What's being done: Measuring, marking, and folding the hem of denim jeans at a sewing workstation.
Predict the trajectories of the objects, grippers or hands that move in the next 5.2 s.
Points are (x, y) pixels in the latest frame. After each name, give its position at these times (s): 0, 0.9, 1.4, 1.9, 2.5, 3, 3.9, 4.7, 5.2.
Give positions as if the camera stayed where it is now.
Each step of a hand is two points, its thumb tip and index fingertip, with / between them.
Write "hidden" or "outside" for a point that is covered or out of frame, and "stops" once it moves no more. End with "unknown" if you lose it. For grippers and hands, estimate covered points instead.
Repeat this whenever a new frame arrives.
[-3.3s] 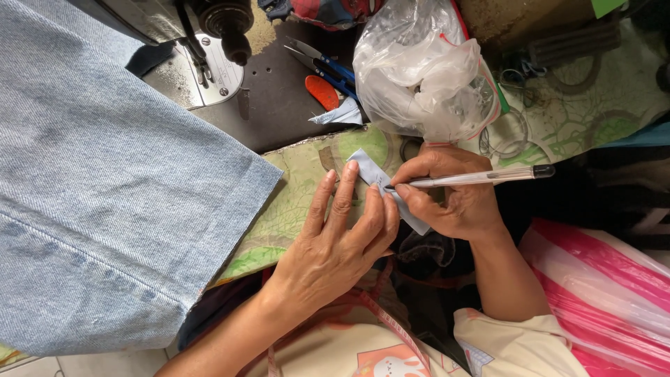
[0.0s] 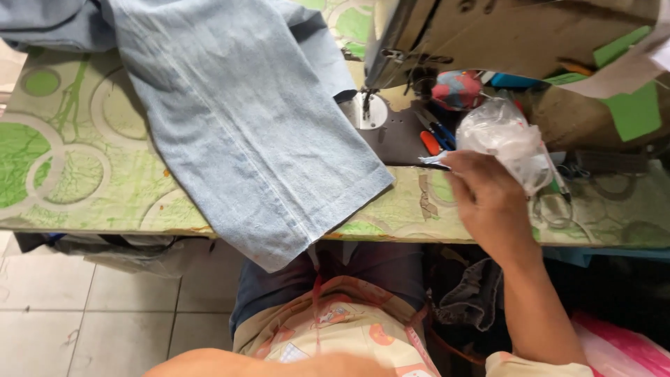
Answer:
light blue denim jeans: (246, 110) (245, 121) (248, 121) (277, 135) (249, 130) (249, 130) (238, 132) (216, 97) (216, 97)
pink measuring tape: (316, 309) (316, 309) (316, 309) outside (400, 363) (339, 274) (350, 288) (302, 303) (288, 321)
left hand: (370, 371)/outside (263, 178)/(258, 172) (274, 204)/(284, 188) (270, 175)/(278, 163) (307, 248)/(330, 230) (258, 294)/(253, 296) (281, 215)/(272, 190) (277, 289)/(274, 311) (267, 315)/(258, 314)
right hand: (453, 176)/(446, 161) (312, 229)/(292, 218) (361, 282)/(347, 273) (398, 323)/(409, 320) (342, 304)/(326, 290) (423, 271)/(414, 265) (333, 256)/(330, 253) (329, 329)/(312, 328) (326, 336)/(304, 285)

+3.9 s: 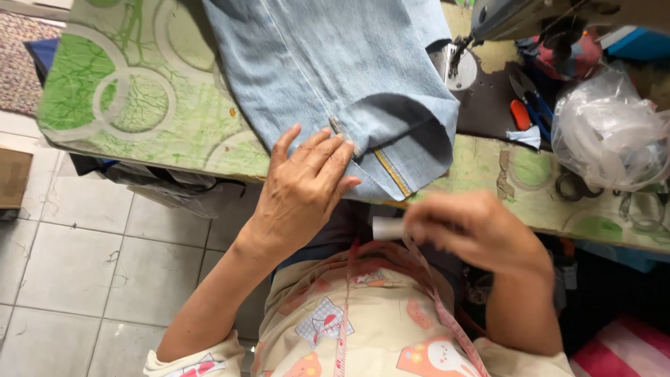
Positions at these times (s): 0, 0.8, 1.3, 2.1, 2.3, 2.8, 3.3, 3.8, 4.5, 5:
light blue denim jeans: (335, 73) (344, 23) (344, 23) (331, 45) (323, 40) (327, 50) (327, 44) (329, 39) (346, 21) (338, 25)
pink measuring tape: (419, 262) (365, 268) (354, 285) (422, 230) (422, 232) (421, 213) (378, 145) (371, 149) (383, 179) (380, 171)
left hand: (360, 176)/(352, 146) (346, 253)/(337, 272) (348, 280)/(336, 277) (349, 147)/(347, 122) (351, 149)/(343, 107) (381, 181)/(371, 144) (376, 180)/(370, 135) (378, 183)/(369, 134) (382, 181)/(372, 140) (381, 176)/(368, 145)
right hand: (411, 227)/(406, 223) (418, 306)/(393, 301) (408, 311)/(390, 255) (426, 130)/(419, 127) (433, 111)/(424, 114) (456, 102)/(446, 97) (413, 165)/(395, 147) (393, 183)/(379, 160) (531, 112)/(529, 104) (537, 112)/(534, 98)

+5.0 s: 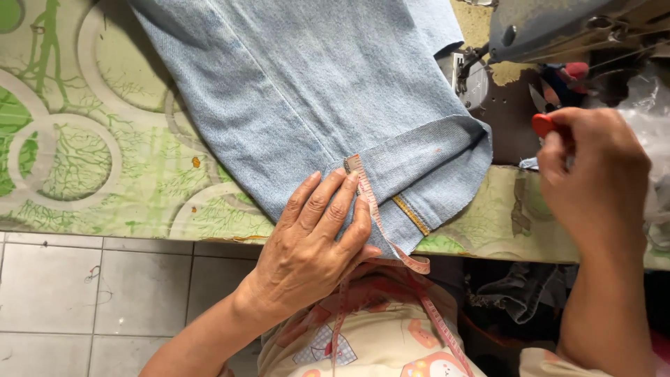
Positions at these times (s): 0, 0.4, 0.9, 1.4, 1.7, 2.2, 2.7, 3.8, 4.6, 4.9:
light blue denim jeans: (319, 94) (313, 95) (310, 98) (307, 107) (320, 107) (335, 112) (349, 116) (350, 125) (338, 122) (338, 122)
pink measuring tape: (379, 225) (378, 219) (375, 215) (378, 219) (366, 199) (418, 216) (429, 225) (428, 234) (429, 236) (432, 257)
orange tailor's chalk: (543, 125) (388, 177) (386, 194) (383, 211) (382, 220) (451, 242) (460, 254) (455, 265) hidden hidden
left hand: (384, 253)/(365, 204) (383, 245)/(369, 198) (382, 242)/(366, 197) (381, 245)/(366, 200) (372, 230)/(367, 199) (409, 238)/(415, 217) (419, 244)/(429, 219) (421, 250)/(434, 227) (417, 246)/(424, 237) (421, 249)/(424, 239)
right hand: (557, 139)/(554, 123) (410, 181)/(388, 168) (384, 181)/(365, 169) (427, 184)/(406, 167) (390, 255)/(382, 227) (462, 272)/(452, 251) (478, 282)/(463, 264) (473, 294)/(456, 276) (432, 199)/(419, 198) (426, 203)/(419, 198)

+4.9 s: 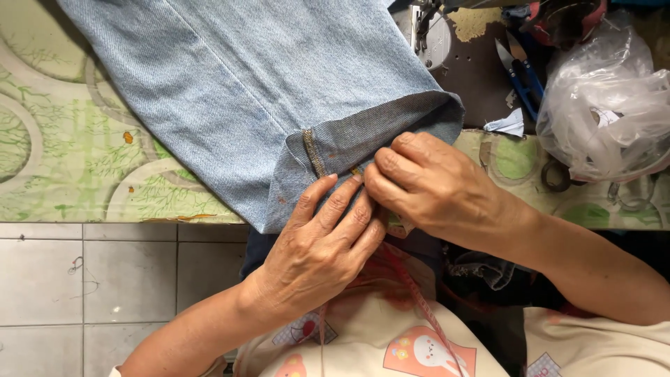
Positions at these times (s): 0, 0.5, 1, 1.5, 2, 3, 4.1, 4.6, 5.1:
light blue denim jeans: (267, 84) (272, 86) (261, 84) (253, 73) (246, 71) (254, 67) (250, 86) (250, 88) (247, 77)
pink measuring tape: (398, 230) (399, 281) stops
left hand: (373, 222)/(379, 212) (398, 258)/(393, 240) (314, 166)/(302, 151) (294, 153)/(289, 150) (285, 156)/(290, 164) (303, 169)/(288, 155) (297, 196)/(301, 185) (310, 192)/(280, 201) (316, 196)/(301, 185)
right hand: (377, 172)/(371, 168) (519, 66)/(506, 54) (402, 146)/(399, 97) (331, 133)/(316, 129) (342, 141)/(317, 150) (341, 158)/(330, 143) (339, 175)/(324, 162) (345, 178)/(328, 165) (344, 172)/(339, 159)

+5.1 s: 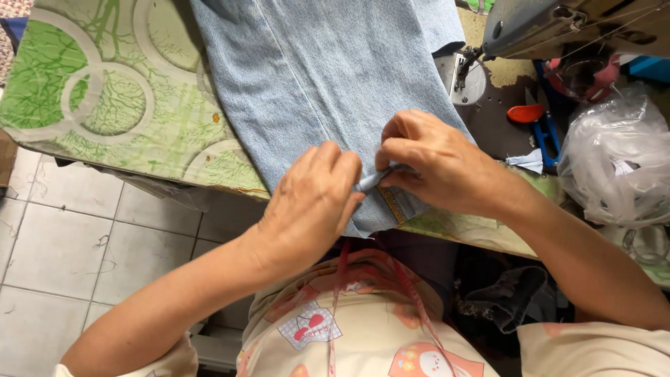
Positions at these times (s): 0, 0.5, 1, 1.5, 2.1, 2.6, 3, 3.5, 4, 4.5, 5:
light blue denim jeans: (325, 89) (326, 88) (331, 52) (329, 39) (318, 41) (309, 33) (311, 17) (297, 8) (285, 11) (303, 24) (315, 56)
left hand: (357, 196)/(348, 182) (359, 195)/(357, 182) (356, 181)/(359, 169) (354, 171)/(353, 170) (350, 166)/(344, 166) (345, 171)/(348, 170) (345, 172)/(348, 171) (347, 174)/(350, 172) (350, 175)/(353, 174) (350, 171)/(349, 168) (348, 171)/(351, 164)
right hand: (384, 179)/(384, 166) (384, 175)/(379, 176) (401, 155)/(387, 163) (404, 158)/(403, 144) (626, 93)/(607, 96) (590, 63)/(596, 68) (590, 62)/(593, 67) (586, 48)/(591, 53) (602, 55)/(595, 53) (553, 132)/(547, 130) (386, 166)/(373, 170)

